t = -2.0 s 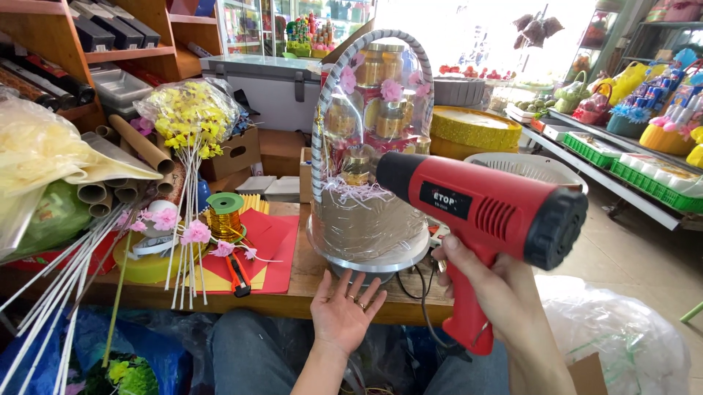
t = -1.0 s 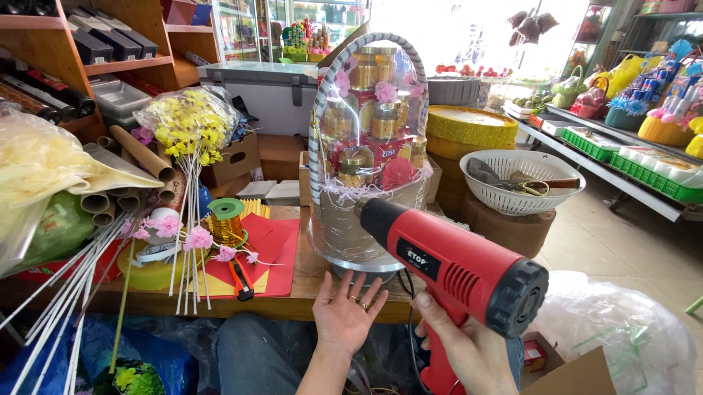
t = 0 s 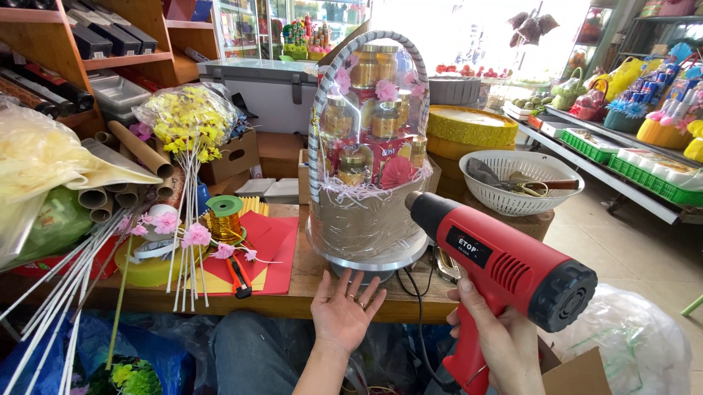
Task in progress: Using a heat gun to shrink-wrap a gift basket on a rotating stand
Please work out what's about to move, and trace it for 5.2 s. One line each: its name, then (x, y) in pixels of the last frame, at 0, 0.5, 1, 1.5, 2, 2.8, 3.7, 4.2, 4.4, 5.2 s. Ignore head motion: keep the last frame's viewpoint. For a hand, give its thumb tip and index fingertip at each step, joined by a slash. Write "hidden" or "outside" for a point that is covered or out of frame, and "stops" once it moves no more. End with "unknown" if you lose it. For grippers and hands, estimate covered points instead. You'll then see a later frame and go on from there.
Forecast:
red and black heat gun: (494, 257) (466, 265) (448, 261) (451, 244) (474, 229) (479, 206) (442, 114) (486, 43) (503, 34) (442, 229)
right hand: (462, 282)/(466, 270) (442, 291)/(438, 289) (424, 293)/(418, 294) (423, 274)/(419, 267) (441, 254)/(440, 248) (445, 231)/(446, 226) (409, 148)/(421, 133) (450, 74)/(458, 72) (469, 60)/(474, 62) (424, 262)/(427, 256)

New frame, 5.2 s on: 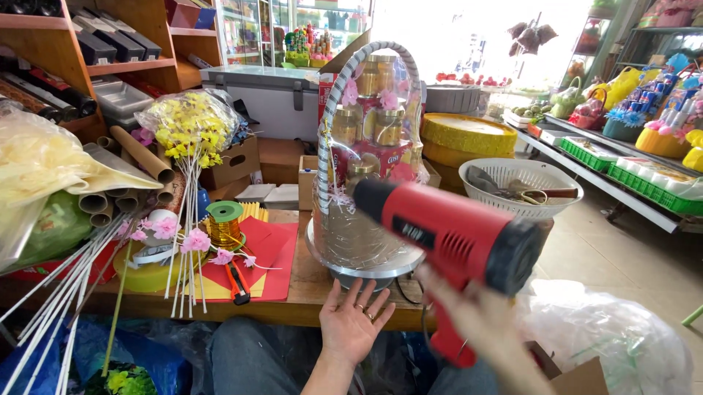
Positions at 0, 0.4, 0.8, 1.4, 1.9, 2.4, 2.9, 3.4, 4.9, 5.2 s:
red and black heat gun: (442, 237) (405, 279) (438, 288) (430, 293) (462, 284) (478, 279) (491, 272) (506, 264) (516, 268) (518, 270)
round metal turntable: (365, 267) (347, 268) (356, 267) (355, 266) (360, 266) (364, 265) stops
left hand: (338, 281)/(362, 279) (340, 282)/(362, 279) (340, 282)/(364, 279) (340, 281)/(364, 279) (335, 281)/(360, 279) (329, 280)/(358, 277) (319, 280)/(345, 278) (326, 280)/(350, 279) stops
right hand: (424, 270)/(427, 263) (388, 311)/(408, 277) (412, 315)/(418, 314) (405, 323)/(415, 310) (431, 308)/(439, 301) (447, 301)/(447, 300) (457, 292)/(457, 288) (472, 283)/(471, 281) (481, 286)/(480, 282) (483, 286)/(481, 284)

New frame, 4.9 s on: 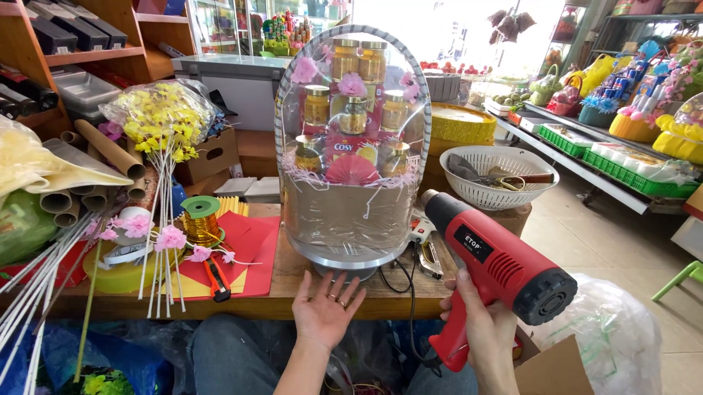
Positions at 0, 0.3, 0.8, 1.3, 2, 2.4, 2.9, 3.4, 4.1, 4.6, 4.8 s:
red and black heat gun: (494, 255) (497, 256) (496, 253) (475, 220) (461, 197) (456, 170) (436, 107) (428, 64) (482, 69) (494, 210) (489, 237)
right hand: (461, 273)/(461, 269) (463, 274)/(461, 271) (461, 273)/(460, 269) (440, 242)/(438, 236) (426, 221)/(432, 217) (421, 197)/(429, 191) (405, 134)/(411, 131) (395, 91)/(402, 93) (447, 93)/(452, 97) (467, 223)/(467, 224) (460, 255)/(451, 259)

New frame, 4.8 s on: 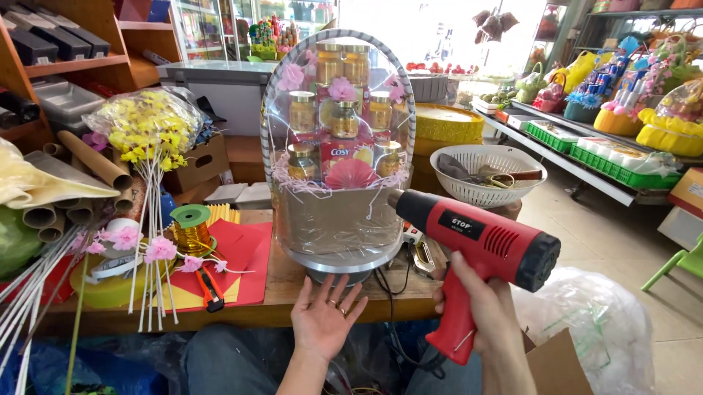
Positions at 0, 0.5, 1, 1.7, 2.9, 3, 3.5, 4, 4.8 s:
red and black heat gun: (481, 236) (460, 236) (508, 235) (511, 247) (480, 261) (476, 261) (482, 234) (468, 216) (463, 169)
left hand: (309, 278)/(334, 275) (307, 279)/(332, 275) (305, 279)/(329, 277) (308, 279)/(334, 275) (304, 279)/(331, 274) (304, 278)/(330, 274) (296, 279)/(323, 274) (291, 278)/(319, 272) (288, 279)/(316, 272)
right hand: (453, 255)/(445, 260) (430, 261)/(430, 256) (472, 251)/(470, 246) (482, 271)/(472, 269) (459, 287)/(450, 282) (455, 287)/(448, 282) (456, 262)/(446, 257) (442, 246)/(435, 240) (434, 199)/(432, 193)

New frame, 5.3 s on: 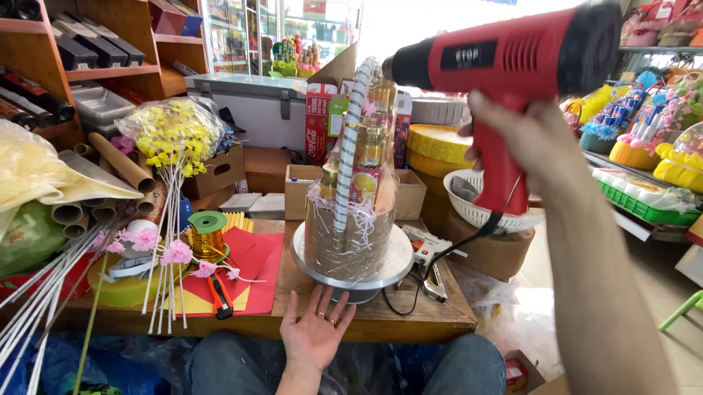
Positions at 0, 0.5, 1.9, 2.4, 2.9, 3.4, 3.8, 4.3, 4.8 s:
red and black heat gun: (499, 64) outside (489, 9) (491, 14) (502, 19) (526, 30) (540, 42) (555, 63) (567, 104)
left hand: (294, 291)/(321, 286) (281, 289)/(308, 281) (289, 284)/(321, 281) (289, 282)/(321, 280) (290, 282)/(318, 279) (284, 282)/(312, 277) (281, 282)/(309, 277) stops
right hand: (469, 99)/(484, 87) (442, 21)/(452, 25) (475, 22)/(485, 22) (481, 27)/(489, 25) (489, 37)/(497, 35) (509, 63)/(513, 58) (519, 73)/(519, 74) (535, 91)/(535, 91) (552, 118)/(546, 133)

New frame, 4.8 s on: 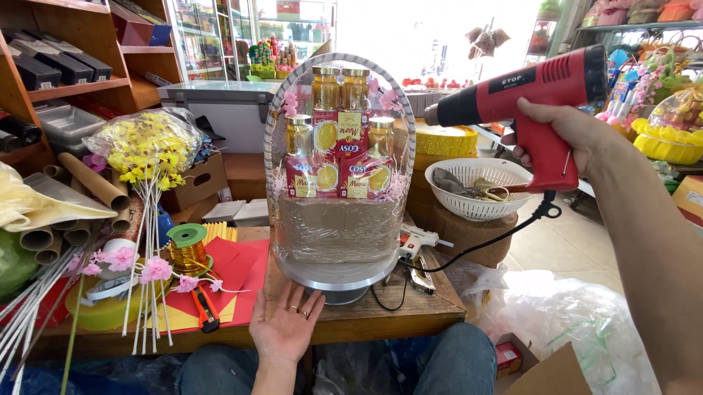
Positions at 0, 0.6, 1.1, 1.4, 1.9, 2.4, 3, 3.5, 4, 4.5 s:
red and black heat gun: (529, 90) (527, 123) (523, 160) (520, 156) (517, 129) (516, 135) (514, 158) (501, 204) (489, 207) (475, 210)
right hand: (515, 105)/(512, 120) (521, 131)/(508, 145) (517, 170)/(507, 183) (512, 169)/(500, 179) (506, 144)/(494, 154) (505, 149)/(493, 158) (504, 173)/(495, 179) (495, 217)/(485, 225) (482, 224)/(472, 225) (464, 228)/(456, 229)

